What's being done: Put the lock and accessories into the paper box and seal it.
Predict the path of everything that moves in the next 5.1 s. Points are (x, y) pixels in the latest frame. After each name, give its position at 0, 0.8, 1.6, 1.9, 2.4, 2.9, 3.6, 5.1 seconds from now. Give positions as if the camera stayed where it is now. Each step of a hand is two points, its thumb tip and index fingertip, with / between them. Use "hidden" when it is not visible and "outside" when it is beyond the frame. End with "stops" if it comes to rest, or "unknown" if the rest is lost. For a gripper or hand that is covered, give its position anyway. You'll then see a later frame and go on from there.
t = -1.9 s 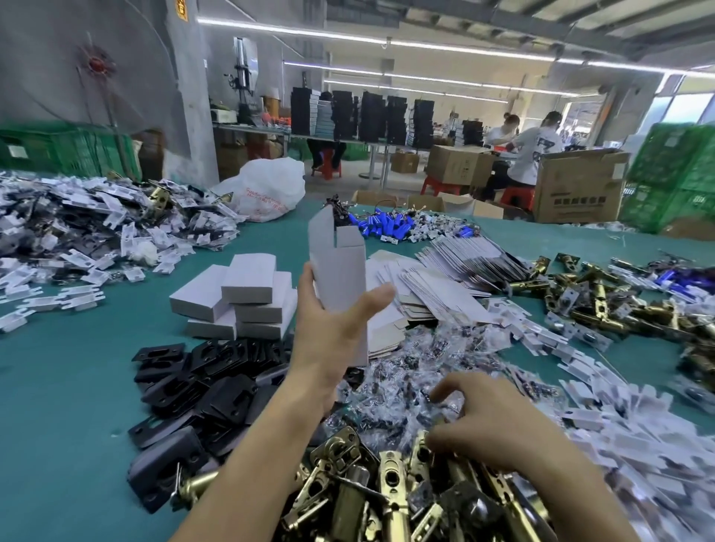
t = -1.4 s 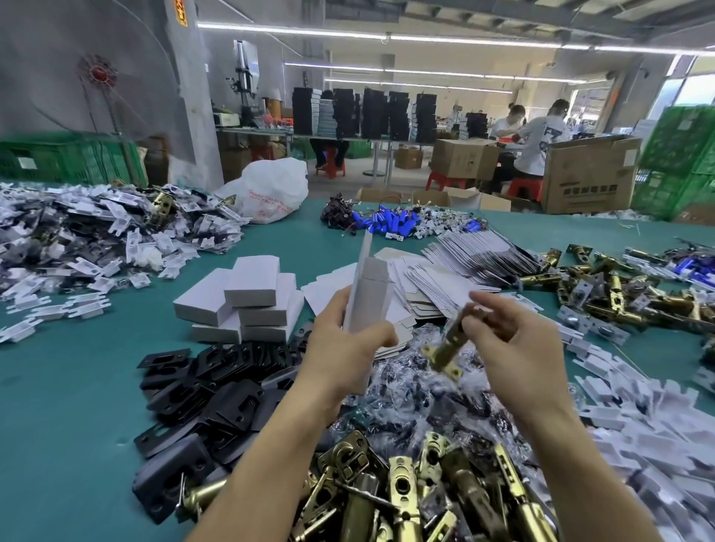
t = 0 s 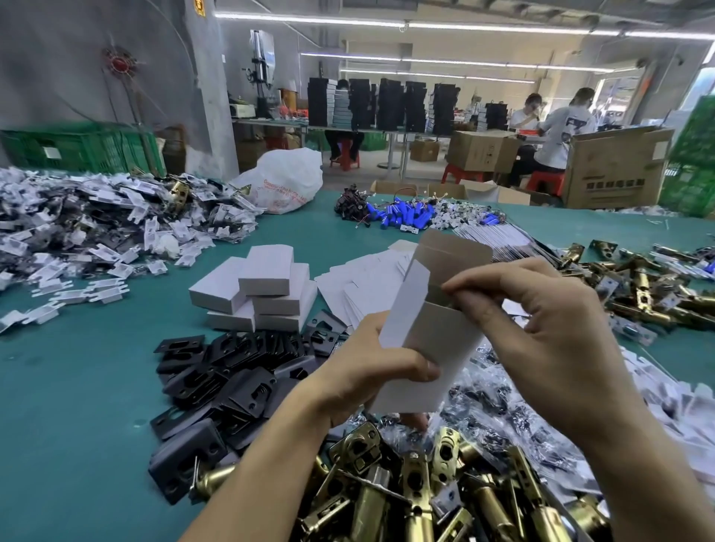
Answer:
white paper box: (430, 341) (388, 289) (405, 295) (409, 301) (395, 289) (317, 243) (316, 244) (398, 295)
small white plastic insert: hidden hidden (494, 205) (444, 242) hidden hidden hidden hidden
black strike plate: hidden hidden hidden hidden hidden hidden (325, 352) (405, 264)
left hand: (435, 376)/(448, 340) (413, 315)/(410, 281) (428, 338)/(422, 300) (432, 340)/(426, 308) (417, 316)/(401, 292) (344, 262)/(326, 251) (342, 262)/(324, 248) (418, 336)/(413, 296)
right hand: (455, 298)/(446, 287) (586, 363)/(578, 359) (481, 224)/(492, 171) (438, 257)/(428, 211) (470, 255)/(466, 242) (300, 433)/(319, 400) (322, 359)/(319, 355) (416, 254)/(404, 240)

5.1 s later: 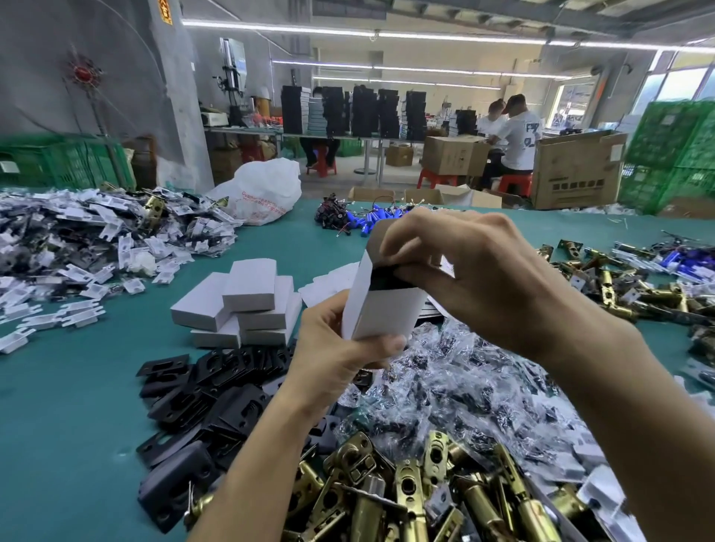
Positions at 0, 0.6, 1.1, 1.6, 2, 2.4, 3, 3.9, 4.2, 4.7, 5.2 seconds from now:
white paper box: (383, 307) (382, 308) (363, 296) (383, 317) (398, 329) (389, 320) (385, 319) (392, 327) (373, 306) (371, 305) (390, 322)
black strike plate: (390, 278) (388, 285) (392, 282) (396, 280) (417, 294) (408, 277) (391, 278) hidden hidden hidden hidden
small clear bag of screws: hidden hidden hidden hidden hidden hidden hidden hidden hidden (446, 308) (394, 279)
left hand: (405, 346)/(398, 307) (407, 345)/(399, 305) (388, 324)/(372, 295) (401, 347)/(394, 319) (409, 365)/(405, 333) (404, 354)/(400, 319) (402, 349)/(399, 317) (404, 358)/(398, 319) (390, 335)/(379, 303) (397, 336)/(378, 305) (404, 353)/(403, 317)
right hand: (399, 269)/(387, 256) (398, 273)/(373, 277) (449, 326)/(449, 321) (404, 275)/(389, 268) (423, 301)/(408, 321) (423, 259)/(409, 255) (410, 270)/(405, 270) (417, 290)/(406, 311) (457, 264)/(446, 264) (450, 304)/(440, 293) (399, 280)/(409, 278)

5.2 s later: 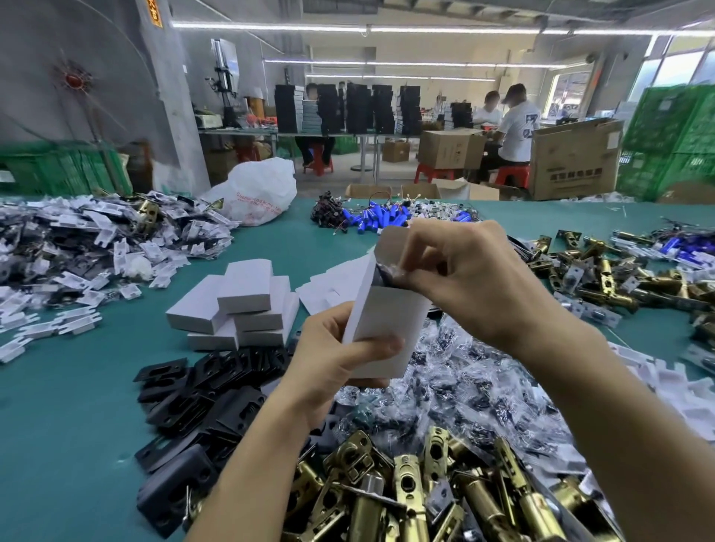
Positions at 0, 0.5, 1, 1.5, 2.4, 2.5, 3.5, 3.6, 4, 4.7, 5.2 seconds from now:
white paper box: (385, 318) (386, 326) (391, 322) (428, 368) (436, 389) (436, 394) (433, 395) (432, 396) (425, 403) (419, 410) (426, 354)
left hand: (400, 349)/(398, 313) (404, 350)/(402, 318) (405, 348)/(403, 315) (430, 347)/(431, 312) (436, 354)/(414, 328) (438, 357)/(420, 327) (432, 328)/(427, 322) (415, 317)/(423, 324) (404, 325)/(410, 338) (421, 373)/(415, 349) (439, 363)/(411, 288)
right hand: (393, 276)/(402, 274) (365, 330)/(377, 321) (430, 307)/(436, 254) (442, 360)/(436, 310) (453, 321)/(449, 299) (449, 330)/(455, 321) (441, 336)/(440, 333) (437, 336)/(435, 332) (434, 370)/(432, 339) (438, 386)/(426, 352) (459, 333)/(450, 303)

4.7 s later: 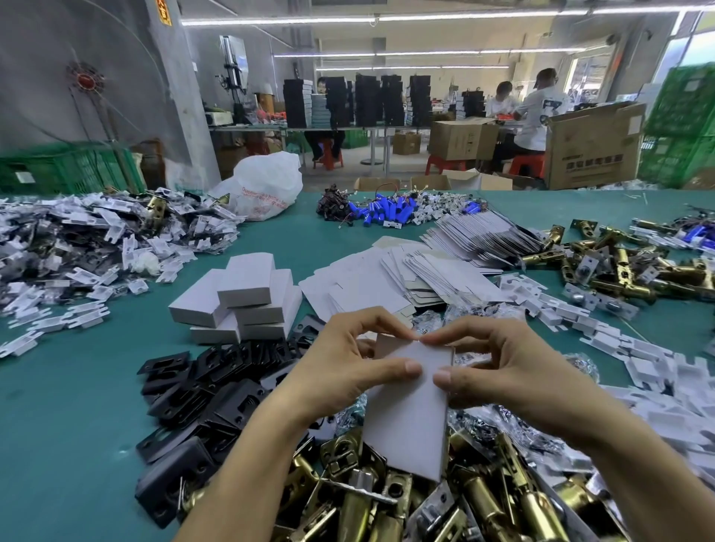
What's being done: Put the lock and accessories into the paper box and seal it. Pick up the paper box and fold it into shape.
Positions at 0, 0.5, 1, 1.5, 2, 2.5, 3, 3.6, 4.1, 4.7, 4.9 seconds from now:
white paper box: (408, 405) (412, 346) (223, 248) (180, 279) (215, 280) (217, 276) (212, 284) stops
white paper box: hidden hidden (367, 298) (367, 298) (367, 298) (368, 301) (398, 255) (344, 304) (367, 322) (368, 334) (360, 315)
left hand: (418, 366)/(413, 341) (435, 356)/(408, 279) (224, 246)/(188, 261) (159, 279)/(151, 301) (206, 282)/(198, 286) (221, 279)/(192, 272) (320, 235)/(313, 251) (302, 230)/(389, 266) (343, 245)/(426, 288) (369, 262)/(325, 254) (409, 295)/(336, 241)
right hand: (435, 380)/(423, 345) (456, 325)/(447, 294) (437, 342)/(424, 309) (424, 354)/(412, 339) (381, 319)/(378, 306) (389, 295)/(395, 282) (415, 282)/(423, 271) (362, 343)/(377, 299) (384, 378)/(347, 292) (403, 362)/(355, 282) (429, 337)/(393, 279)

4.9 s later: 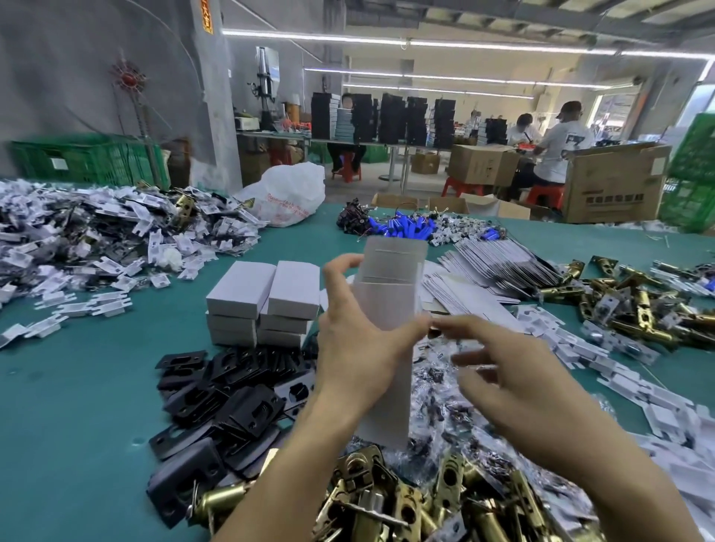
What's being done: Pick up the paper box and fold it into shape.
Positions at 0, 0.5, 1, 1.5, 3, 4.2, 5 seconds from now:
white paper box: (387, 335) (415, 332) (419, 325) (432, 328) (444, 340) (434, 320) (429, 314)
left hand: (437, 320)/(369, 260) (449, 349)/(418, 309) (450, 355)/(417, 285) (448, 371)/(419, 280) (454, 384)/(441, 274) (456, 361)/(427, 261) (455, 350)/(420, 256)
right hand: (452, 364)/(423, 303) (430, 333)/(422, 320) (443, 317)/(460, 261) (457, 304)/(437, 280) (461, 322)/(464, 324) (465, 328)/(457, 287) (465, 335)/(468, 286)

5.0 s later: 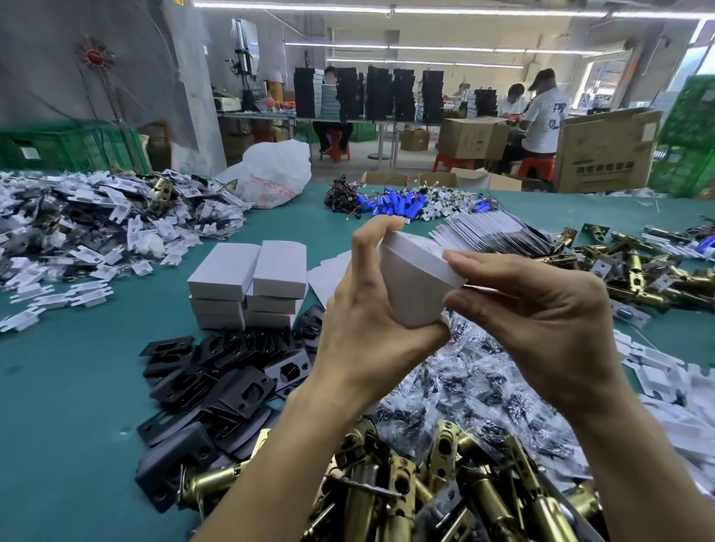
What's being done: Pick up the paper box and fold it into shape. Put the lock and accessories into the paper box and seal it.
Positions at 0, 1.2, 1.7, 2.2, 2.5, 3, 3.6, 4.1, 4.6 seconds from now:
white paper box: (417, 282) (431, 297) (422, 288) (386, 280) (333, 267) (331, 246) (346, 250) stops
brass door latch: (360, 440) (360, 440) (360, 440) (360, 440) (360, 440) (360, 440) (360, 440) (347, 452) (352, 386)
left hand: (446, 318)/(405, 221) (453, 337)/(426, 234) (442, 322)/(417, 203) (358, 218)/(433, 265) (353, 246)/(351, 246) (364, 244)/(349, 225) (377, 241)/(357, 227) (378, 252)/(360, 230) (376, 251)/(358, 231)
right hand: (454, 301)/(457, 250) (426, 286)/(429, 238) (423, 292)/(414, 247) (405, 324)/(392, 282) (413, 329)/(396, 305) (437, 382)/(418, 377) (384, 412)/(390, 411) (378, 445)/(314, 438) (372, 375)/(352, 361)

